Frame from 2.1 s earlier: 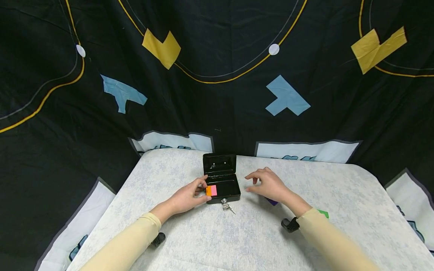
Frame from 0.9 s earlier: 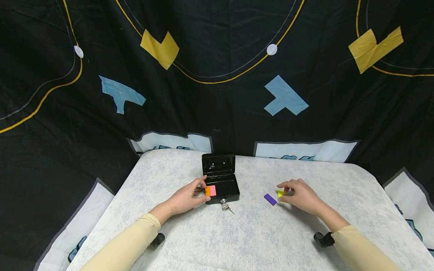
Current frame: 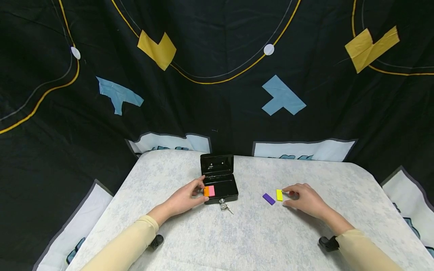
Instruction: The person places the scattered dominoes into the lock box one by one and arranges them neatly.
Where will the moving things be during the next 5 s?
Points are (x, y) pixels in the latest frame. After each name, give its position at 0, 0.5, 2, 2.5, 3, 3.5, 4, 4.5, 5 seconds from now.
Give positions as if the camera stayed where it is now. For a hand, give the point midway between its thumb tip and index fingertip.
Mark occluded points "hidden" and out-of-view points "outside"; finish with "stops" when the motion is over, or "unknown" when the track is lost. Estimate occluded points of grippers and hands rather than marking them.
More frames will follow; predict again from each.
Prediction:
yellow domino: (279, 195) (279, 195) (279, 195) (280, 195) (279, 195) (279, 192) (272, 187) (262, 185) (250, 184)
right hand: (277, 195) (275, 194) (274, 194) (274, 195) (274, 195) (274, 192) (267, 187) (258, 186) (247, 185)

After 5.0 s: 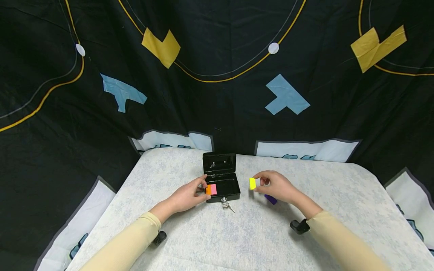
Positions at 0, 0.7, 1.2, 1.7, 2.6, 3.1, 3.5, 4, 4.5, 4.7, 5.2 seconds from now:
yellow domino: (252, 183) (241, 184) (235, 184) (228, 185) (221, 186) (219, 188) stops
right hand: (249, 184) (238, 183) (231, 184) (225, 184) (217, 186) stops

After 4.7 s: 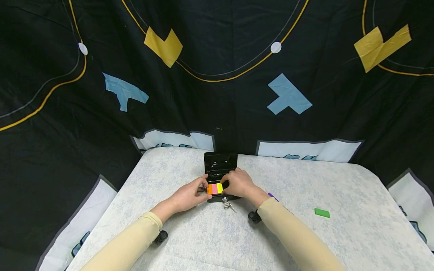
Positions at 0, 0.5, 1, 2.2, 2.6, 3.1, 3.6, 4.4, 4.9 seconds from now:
right hand: (217, 188) (216, 185) (217, 184) (245, 183) (255, 187) (263, 191) (266, 196) stops

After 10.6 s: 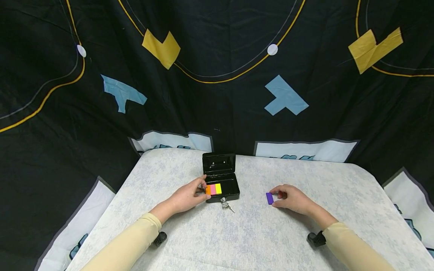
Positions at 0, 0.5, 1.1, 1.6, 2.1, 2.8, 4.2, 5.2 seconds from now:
purple domino: (270, 198) (270, 197) (268, 188) (263, 183) (257, 181) (248, 181) (237, 182) (225, 183)
right hand: (265, 197) (265, 196) (263, 189) (259, 184) (253, 182) (244, 181) (233, 182) (222, 183)

